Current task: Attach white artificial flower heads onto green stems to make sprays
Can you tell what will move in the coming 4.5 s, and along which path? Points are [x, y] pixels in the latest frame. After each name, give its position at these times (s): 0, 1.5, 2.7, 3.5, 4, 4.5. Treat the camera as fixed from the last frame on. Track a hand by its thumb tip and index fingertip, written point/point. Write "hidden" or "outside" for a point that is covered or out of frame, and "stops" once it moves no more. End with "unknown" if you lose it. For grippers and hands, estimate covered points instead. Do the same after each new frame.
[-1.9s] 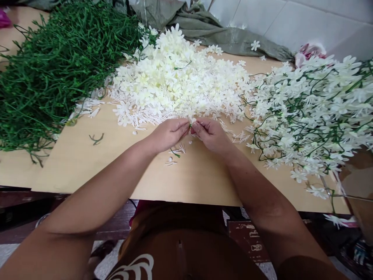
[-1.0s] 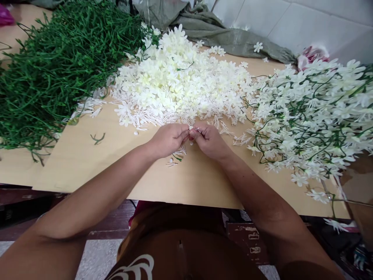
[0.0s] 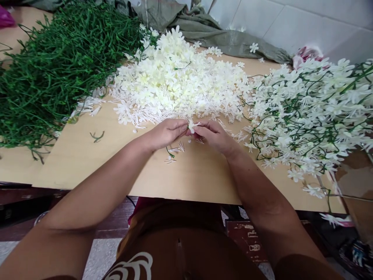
left hand: [194, 128]/[184, 137] [192, 133]/[179, 138] [198, 136]/[188, 141] [194, 134]/[181, 141] [193, 131]/[181, 140] [192, 130]/[189, 141]
right hand: [188, 128]/[194, 139] [187, 135]/[194, 132] [191, 134]/[195, 135] [187, 136]/[195, 134] [188, 130]/[194, 133] [191, 124]/[193, 135]

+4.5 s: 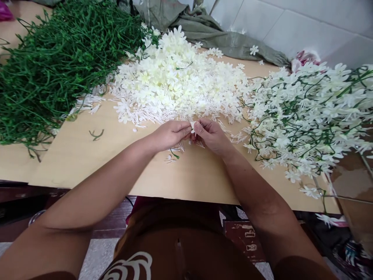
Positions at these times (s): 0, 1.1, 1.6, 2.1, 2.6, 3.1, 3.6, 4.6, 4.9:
green forked stem: [172, 152] [171, 156] [178, 150] [177, 148] [169, 153] [202, 124] [176, 112] [181, 141] [181, 141]
white flower head: [193, 127] [192, 131] [198, 127] [194, 124] [197, 126] [220, 119] [199, 130] [194, 145] [195, 145]
left hand: [193, 130]/[189, 141] [199, 136]/[188, 145] [205, 127]/[191, 138] [194, 129]/[189, 135] [193, 132]/[192, 139] [200, 137]/[198, 134] [181, 100]/[178, 105] [199, 120]/[190, 127] [197, 128]/[189, 128]
right hand: [192, 124]/[194, 135] [185, 136]/[192, 141] [203, 122]/[202, 134] [197, 129]/[200, 129] [186, 136]/[198, 131] [219, 110]/[219, 124] [203, 142]/[203, 144] [199, 125]/[196, 127] [202, 132]/[197, 132]

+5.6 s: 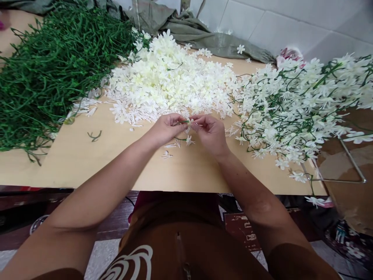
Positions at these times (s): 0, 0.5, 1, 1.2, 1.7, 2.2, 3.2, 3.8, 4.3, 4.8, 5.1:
green forked stem: [178, 138] [180, 137] [184, 137] [184, 138] [184, 138] [185, 138] [187, 139] [185, 143] [188, 139] [230, 106] hidden
white flower head: [189, 140] [191, 140] [195, 138] [195, 139] [196, 140] hidden hidden hidden hidden [249, 130] hidden
white flower head: [189, 123] [196, 124] [195, 124] [195, 125] [192, 127] [191, 127] [192, 125] [191, 128] [195, 125] [270, 95] hidden
left hand: [190, 127]/[187, 126] [191, 120]/[184, 131] [195, 121]/[185, 132] [197, 123]/[185, 133] [197, 124]/[182, 135] [196, 123]/[183, 134] [200, 123]/[183, 135] [201, 127]/[182, 139] [202, 121]/[186, 134] [184, 112]/[184, 116] [189, 122]/[190, 126]
right hand: [188, 124]/[193, 127] [194, 123]/[200, 124] [197, 124]/[200, 124] [195, 125]/[198, 125] [191, 128]/[194, 128] [190, 125]/[194, 127] [190, 128]/[195, 128] [187, 134]/[193, 133] [188, 132]/[193, 122] [262, 95]/[261, 101] unknown

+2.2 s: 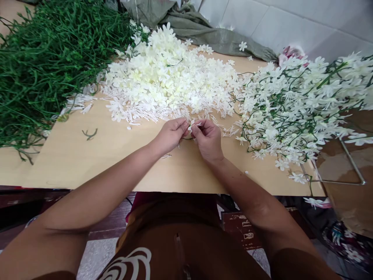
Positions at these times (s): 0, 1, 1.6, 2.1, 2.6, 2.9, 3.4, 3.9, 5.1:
green forked stem: [185, 138] [186, 139] [185, 143] [188, 139] [232, 105] hidden hidden hidden hidden
white flower head: [191, 126] [192, 124] [191, 127] [195, 124] [276, 95] hidden hidden hidden hidden
left hand: [196, 122]/[182, 133] [200, 122]/[183, 134] [201, 127]/[181, 138] [203, 121]/[186, 133] [184, 110]/[184, 114] [189, 121]/[189, 125] [189, 126]/[190, 129] [188, 123]/[189, 128] [170, 106]/[165, 107]
right hand: [190, 124]/[194, 126] [190, 128]/[195, 128] [187, 133]/[193, 133] [188, 131]/[193, 121] [267, 94]/[265, 100] unknown

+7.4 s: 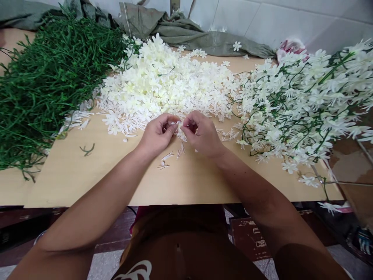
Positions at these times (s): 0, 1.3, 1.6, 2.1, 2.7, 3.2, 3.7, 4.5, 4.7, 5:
white flower head: [178, 126] [180, 131] [196, 128] [193, 123] [190, 128] [188, 130] stops
green forked stem: hidden hidden hidden hidden [174, 146] [179, 150] [176, 151] stops
left hand: [178, 126]/[179, 124] [177, 133]/[175, 135] [101, 98]/[105, 93] [24, 48]/[34, 54] [180, 122]/[183, 130] [188, 130]/[184, 139] [186, 133]/[181, 142] [186, 140]/[180, 146] [186, 137]/[181, 144] [186, 132]/[184, 141]
right hand: [184, 127]/[186, 128] [178, 133]/[184, 136] [184, 129]/[195, 134] [186, 126]/[195, 132] [190, 122]/[195, 129] [184, 124]/[195, 133] [181, 131]/[196, 136] [177, 139]/[194, 138] [179, 138]/[193, 138] [183, 135]/[190, 138]

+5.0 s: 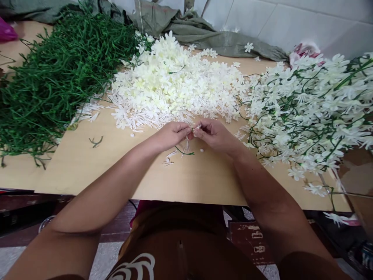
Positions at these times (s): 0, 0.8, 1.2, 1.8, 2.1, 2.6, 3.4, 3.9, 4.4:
white flower head: [195, 130] [195, 129] [194, 127] [198, 123] [196, 124] [195, 123] [191, 132] [191, 130] [196, 127]
green forked stem: [181, 151] [184, 140] [183, 142] [180, 141] [180, 142] [179, 145] [178, 150] [179, 150] [182, 146]
left hand: [192, 130]/[190, 140] [198, 130]/[191, 128] [190, 129]/[189, 128] [189, 125]/[187, 128] [192, 120]/[183, 132] [196, 121]/[184, 136] [198, 129]/[181, 140] [193, 131]/[185, 140] [198, 126]/[184, 137]
right hand: [190, 133]/[196, 137] [192, 128]/[198, 139] [185, 134]/[195, 132] [193, 123]/[201, 134] [192, 122]/[198, 134] [192, 125]/[200, 135] [186, 138]/[195, 141] [183, 136]/[196, 142] [190, 134]/[198, 136]

